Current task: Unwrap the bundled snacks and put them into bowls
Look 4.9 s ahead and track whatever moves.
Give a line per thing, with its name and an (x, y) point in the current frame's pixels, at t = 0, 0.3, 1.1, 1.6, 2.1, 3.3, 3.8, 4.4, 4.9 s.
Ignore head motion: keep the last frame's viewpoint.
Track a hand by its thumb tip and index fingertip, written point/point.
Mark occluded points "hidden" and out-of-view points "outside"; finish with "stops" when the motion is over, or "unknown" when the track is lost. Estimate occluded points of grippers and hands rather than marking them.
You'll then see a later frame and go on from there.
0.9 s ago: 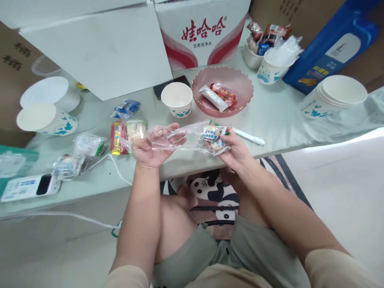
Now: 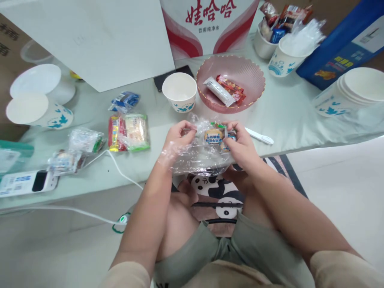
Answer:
small snack packets bunch: (216, 136) (231, 129) (262, 112) (224, 87) stops
clear plastic wrap: (195, 150) (186, 147) (192, 149) (192, 154) (187, 179) (207, 146) (211, 143) (213, 146) (204, 135)
left hand: (198, 133)/(196, 132) (170, 124)/(166, 125) (162, 124)/(159, 128) (159, 125)/(157, 127) (165, 119)/(166, 136) (174, 123)/(176, 121) (198, 131)/(189, 116) (192, 129)/(189, 127) (159, 110)/(164, 120)
right hand: (224, 142)/(228, 132) (233, 133)/(246, 125) (261, 116)/(281, 105) (222, 131)/(224, 119) (199, 145)/(206, 125) (230, 128)/(224, 134) (228, 134)/(223, 139) (245, 117)/(240, 118) (242, 118)/(239, 122)

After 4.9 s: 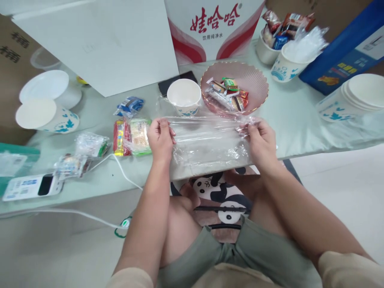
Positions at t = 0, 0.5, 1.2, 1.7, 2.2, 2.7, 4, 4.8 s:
clear plastic wrap: (209, 140) (206, 139) (207, 138) (212, 142) (221, 139) (221, 149) (211, 169) (217, 148)
left hand: (164, 115)/(168, 125) (153, 112)/(158, 123) (154, 108)/(159, 122) (162, 112)/(165, 122) (190, 129)/(184, 128) (187, 131)/(179, 130) (188, 150)/(195, 135) (205, 136)/(203, 134)
right hand: (247, 123)/(243, 127) (258, 114)/(254, 124) (241, 133)/(251, 114) (264, 122)/(266, 121) (254, 125)/(256, 127) (254, 132)/(262, 137) (215, 160)/(211, 152) (229, 139)/(231, 142)

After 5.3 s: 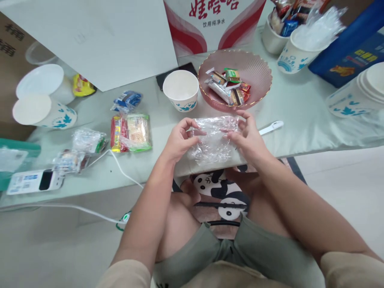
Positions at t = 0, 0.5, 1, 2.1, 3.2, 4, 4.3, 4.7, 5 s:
clear plastic wrap: (214, 140) (211, 136) (214, 141) (214, 116) hidden hidden (176, 96) stops
green-ended cracker packs: (139, 132) (139, 132) (139, 132) (139, 132) (139, 132) (128, 126) (202, 116) (207, 132) (201, 132)
clear plastic wrap: (137, 138) (137, 138) (137, 138) (137, 138) (137, 138) (123, 139) (204, 95) (215, 133) (202, 132)
left hand: (203, 140)/(195, 127) (206, 137)/(203, 131) (197, 142)/(201, 134) (180, 125)/(179, 123) (166, 122)/(163, 124) (191, 141)/(190, 144) unknown
right hand: (226, 134)/(233, 116) (219, 137)/(218, 131) (218, 143)/(221, 131) (210, 118)/(211, 114) unknown

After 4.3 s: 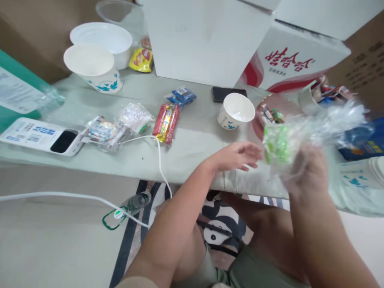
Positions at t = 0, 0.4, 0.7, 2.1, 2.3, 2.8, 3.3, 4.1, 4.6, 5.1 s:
green-ended cracker packs: (285, 144) (260, 155) (251, 152) (248, 153) (249, 153) (251, 151) (249, 151) (251, 143) (250, 141) (252, 151)
clear plastic wrap: (312, 132) (272, 159) (255, 154) (249, 147) (250, 147) (253, 146) (253, 148) (256, 145) (255, 141) (256, 148)
white utility knife: (293, 172) (293, 172) (293, 172) (293, 172) (293, 172) (293, 172) (304, 172) (267, 151) (262, 156) (282, 159)
right hand: (295, 140)/(294, 135) (273, 162)/(278, 160) (261, 168)/(258, 157) unknown

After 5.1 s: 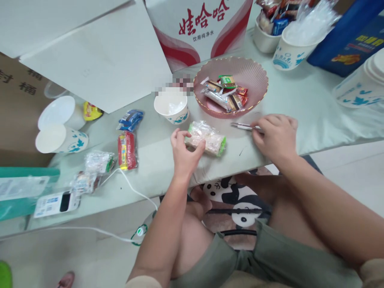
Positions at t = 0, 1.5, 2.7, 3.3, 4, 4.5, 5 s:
green-ended cracker packs: (206, 138) (213, 139) (209, 144) (210, 154) (237, 134) (230, 90) (232, 85)
clear plastic wrap: (206, 135) (194, 147) (201, 173) (200, 172) (199, 169) (209, 170) (194, 182)
left hand: (201, 141)/(188, 138) (156, 143)/(156, 150) (188, 155)/(190, 152) (179, 135)/(177, 139) (173, 136)/(171, 138) (175, 140)/(174, 141) (177, 151)/(173, 150)
right hand: (254, 129)/(251, 130) (243, 153)/(242, 155) (217, 152)/(213, 143) (217, 161)/(210, 149) (218, 155)/(217, 136) (233, 98)/(257, 38) (215, 152)/(219, 126)

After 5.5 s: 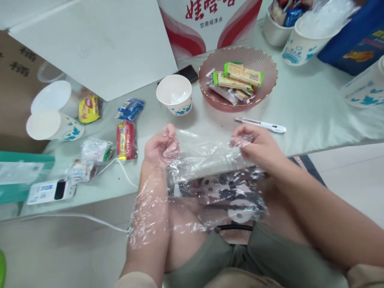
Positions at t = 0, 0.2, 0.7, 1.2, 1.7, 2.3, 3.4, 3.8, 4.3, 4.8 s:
clear plastic wrap: (201, 182) (229, 172) (223, 149) (216, 142) (232, 143) (221, 144) (218, 144) (213, 145) (210, 152) (206, 143)
left hand: (173, 133)/(170, 139) (180, 132)/(178, 127) (181, 129)/(169, 120) (186, 127)/(177, 127) (187, 131)/(182, 129) (186, 136)/(179, 124) (208, 138)/(211, 134) (211, 149)/(207, 137) (191, 128)/(197, 141) (199, 140)/(186, 126)
right hand: (227, 143)/(232, 143) (255, 129)/(261, 128) (245, 138)/(249, 137) (242, 140)/(243, 131) (266, 120)/(273, 115) (254, 133)/(257, 128) (225, 136)/(224, 133) (227, 138)/(218, 132) (227, 140)/(224, 140) (218, 135)/(225, 119)

